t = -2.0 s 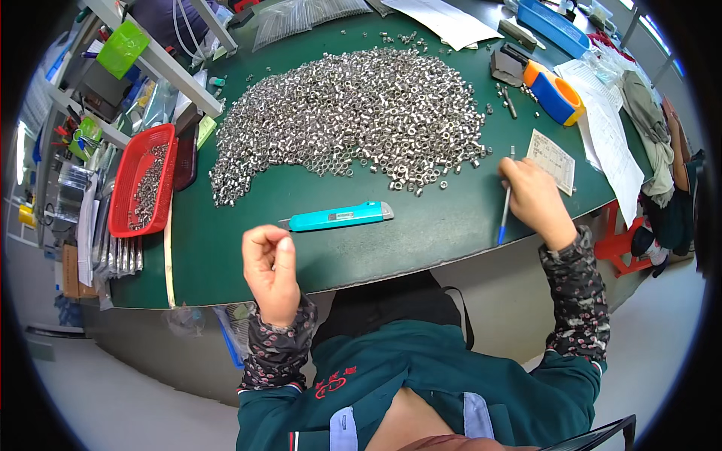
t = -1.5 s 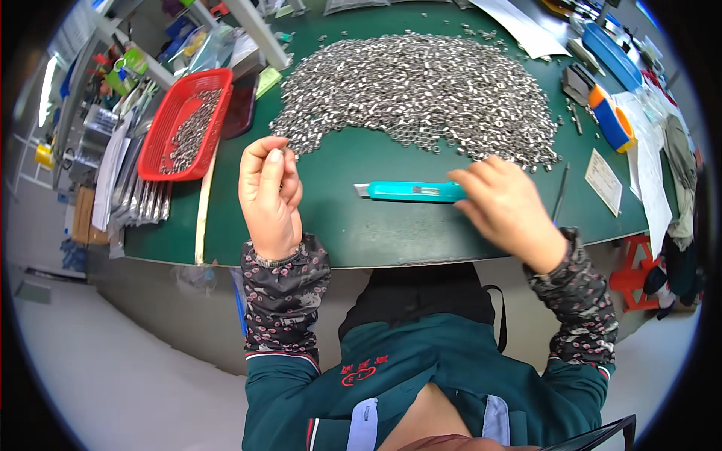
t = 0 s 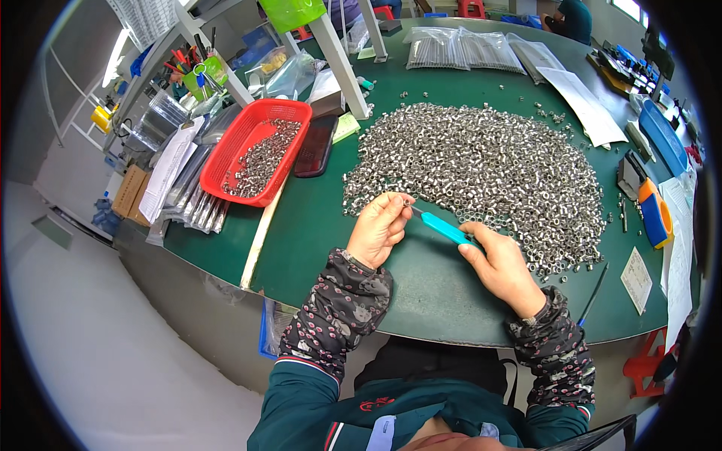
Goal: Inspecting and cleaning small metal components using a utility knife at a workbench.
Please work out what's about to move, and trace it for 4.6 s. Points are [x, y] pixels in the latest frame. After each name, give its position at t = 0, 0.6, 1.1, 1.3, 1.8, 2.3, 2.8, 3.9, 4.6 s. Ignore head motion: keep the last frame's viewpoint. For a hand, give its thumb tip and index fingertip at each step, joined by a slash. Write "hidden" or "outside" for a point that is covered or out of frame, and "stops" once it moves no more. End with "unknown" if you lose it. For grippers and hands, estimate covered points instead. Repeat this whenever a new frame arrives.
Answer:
left hand: [396, 198]/[410, 201] [404, 201]/[412, 206] [404, 203]/[403, 205] [405, 203]/[403, 205] [404, 207]/[403, 209] [403, 206]/[401, 208] [402, 203]/[403, 208] [412, 215]/[413, 204] [411, 218]/[412, 208]

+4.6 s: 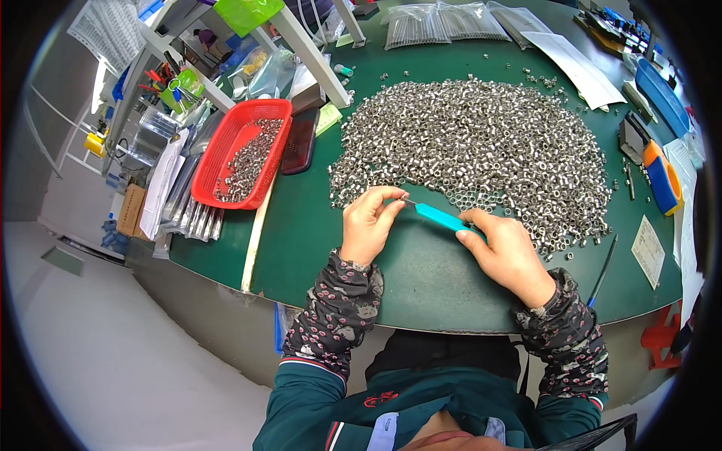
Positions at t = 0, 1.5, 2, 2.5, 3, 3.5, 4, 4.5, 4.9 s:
teal utility knife: [447, 221] [446, 221] [458, 199] [447, 218] [464, 196] [448, 211] [441, 222] [507, 144] [505, 149]
small metal ring: [404, 198] [401, 196] [400, 196] [400, 194] [399, 192] [391, 192] [396, 198] hidden hidden
left hand: [400, 204]/[400, 194] [397, 202]/[395, 192] [397, 199]/[393, 191] [396, 198]/[392, 188] [392, 199]/[390, 192] [383, 190]/[390, 189] [386, 191]/[391, 201] [388, 190]/[393, 195] [456, 214]/[454, 207]
right hand: [463, 236]/[466, 224] [462, 237]/[466, 222] [471, 227]/[477, 201] [463, 236]/[468, 216] [476, 220]/[483, 197] [465, 232]/[470, 209] [459, 239]/[461, 222] [515, 175]/[514, 163] [515, 179]/[514, 166]

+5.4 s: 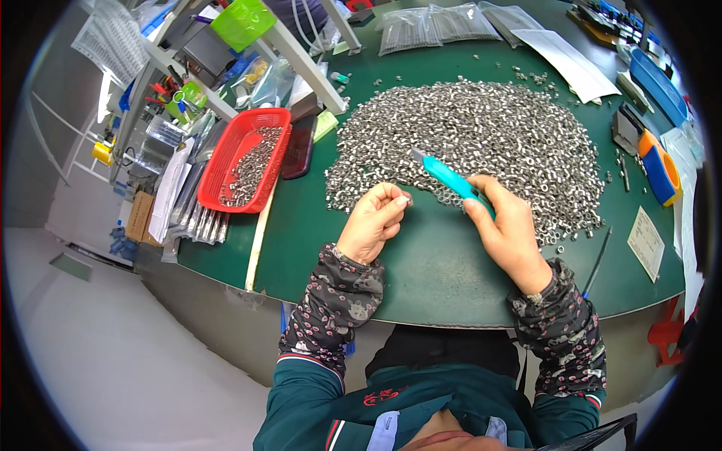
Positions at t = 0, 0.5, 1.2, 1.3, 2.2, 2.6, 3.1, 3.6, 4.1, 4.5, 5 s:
teal utility knife: [453, 182] [432, 218] [441, 203] [438, 205] [434, 212] [433, 216] [431, 219] [436, 209] [431, 218] stops
small metal ring: [406, 201] [384, 197] [383, 199] [383, 199] [385, 197] [386, 197] [390, 202] stops
left hand: [403, 200]/[402, 198] [376, 196]/[383, 193] [373, 193]/[382, 200] [372, 194]/[382, 198] [380, 200]/[382, 194] [379, 199]/[383, 193] [385, 203]/[389, 197] stops
right hand: [469, 201]/[472, 183] [448, 232]/[450, 216] [456, 223]/[459, 199] [455, 224]/[458, 201] [451, 230]/[454, 209] [450, 232]/[453, 214] [449, 235]/[452, 219] [453, 229]/[456, 204] [449, 234]/[452, 217] stops

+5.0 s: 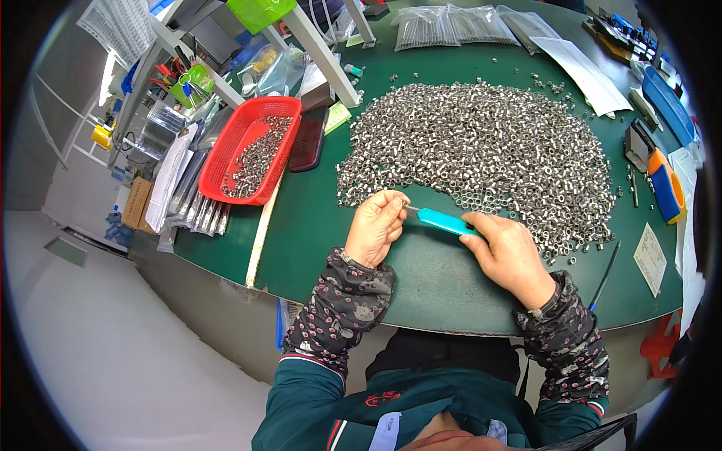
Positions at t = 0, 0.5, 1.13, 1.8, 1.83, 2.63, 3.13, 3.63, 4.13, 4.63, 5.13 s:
teal utility knife: [449, 223] [449, 222] [449, 222] [454, 224] [454, 224] [459, 220] [451, 223] [452, 222] [453, 222] [461, 213] [462, 246]
small metal ring: [404, 204] [404, 204] [403, 207] [406, 218] [406, 219] [407, 207] [406, 204] [406, 206] [406, 209] [405, 204] [396, 200]
left hand: [397, 199]/[403, 200] [396, 197]/[403, 203] [396, 196]/[404, 206] [400, 204]/[405, 219] [401, 205]/[406, 221] [400, 203]/[406, 208] [399, 204]/[401, 197] [398, 204]/[402, 200] [399, 206]/[404, 203] [397, 202]/[405, 205] [386, 191]/[399, 202]
right hand: [465, 239]/[468, 222] [467, 239]/[470, 220] [468, 240]/[470, 217] [475, 239]/[475, 216] [476, 239]/[475, 215] [482, 236]/[482, 212] [471, 238]/[471, 219] [469, 238]/[471, 219] [472, 238]/[474, 216] [480, 231]/[481, 206] [482, 257]/[483, 242]

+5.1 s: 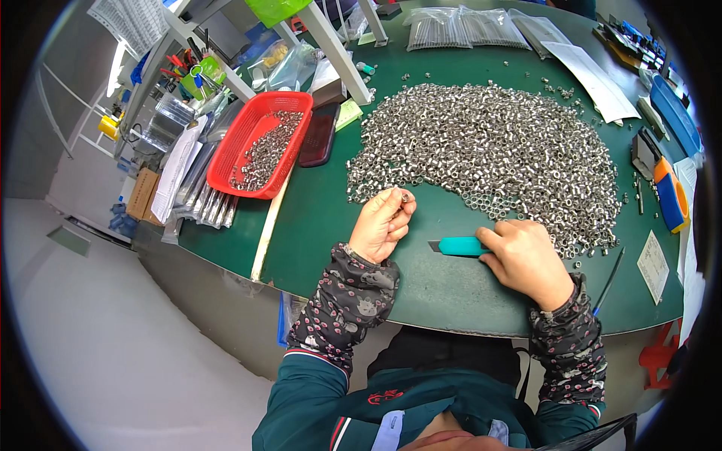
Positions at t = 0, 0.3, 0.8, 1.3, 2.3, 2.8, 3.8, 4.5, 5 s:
teal utility knife: [469, 246] [469, 228] [472, 227] [520, 166] [480, 204] [467, 218] [463, 219] [461, 221] [459, 224]
left hand: [395, 189]/[408, 200] [395, 190]/[406, 196] [411, 204]/[416, 191] [452, 214]/[451, 209] [404, 193]/[411, 187] [408, 195]/[412, 192] [411, 199]/[418, 199] stops
right hand: [489, 258]/[491, 242] [490, 246]/[491, 226] [491, 243]/[492, 223] [527, 191]/[538, 171] [494, 224]/[501, 201] [483, 237]/[488, 214] [481, 235]/[484, 214] [477, 239]/[480, 219] [476, 240]/[477, 224]

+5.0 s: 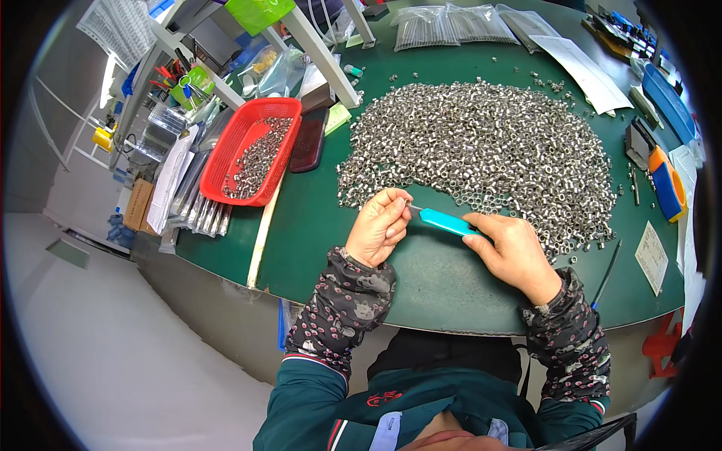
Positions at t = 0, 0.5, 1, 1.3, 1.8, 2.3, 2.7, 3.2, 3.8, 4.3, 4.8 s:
teal utility knife: [451, 224] [452, 222] [453, 222] [453, 223] [454, 224] [459, 224] [460, 218] [456, 221] [463, 211] [456, 246] [458, 252]
small metal ring: [407, 203] [406, 205] [406, 207] [405, 209] [406, 213] [413, 223] [417, 224] [407, 203] [403, 201] [396, 197] [397, 197]
left hand: [398, 200]/[405, 199] [399, 200]/[408, 202] [400, 198]/[406, 206] [400, 198]/[406, 207] [401, 198]/[406, 212] [412, 211]/[412, 225] [417, 210]/[414, 225] [398, 199]/[403, 196] [397, 200]/[405, 200] [389, 194]/[401, 189] [388, 194]/[404, 190]
right hand: [469, 240]/[470, 224] [469, 239]/[471, 220] [472, 239]/[474, 218] [471, 240]/[475, 218] [473, 240]/[474, 216] [486, 233]/[480, 210] [494, 224]/[483, 204] [474, 239]/[475, 216] [483, 229]/[482, 202] [480, 261]/[480, 242] [481, 263]/[477, 242]

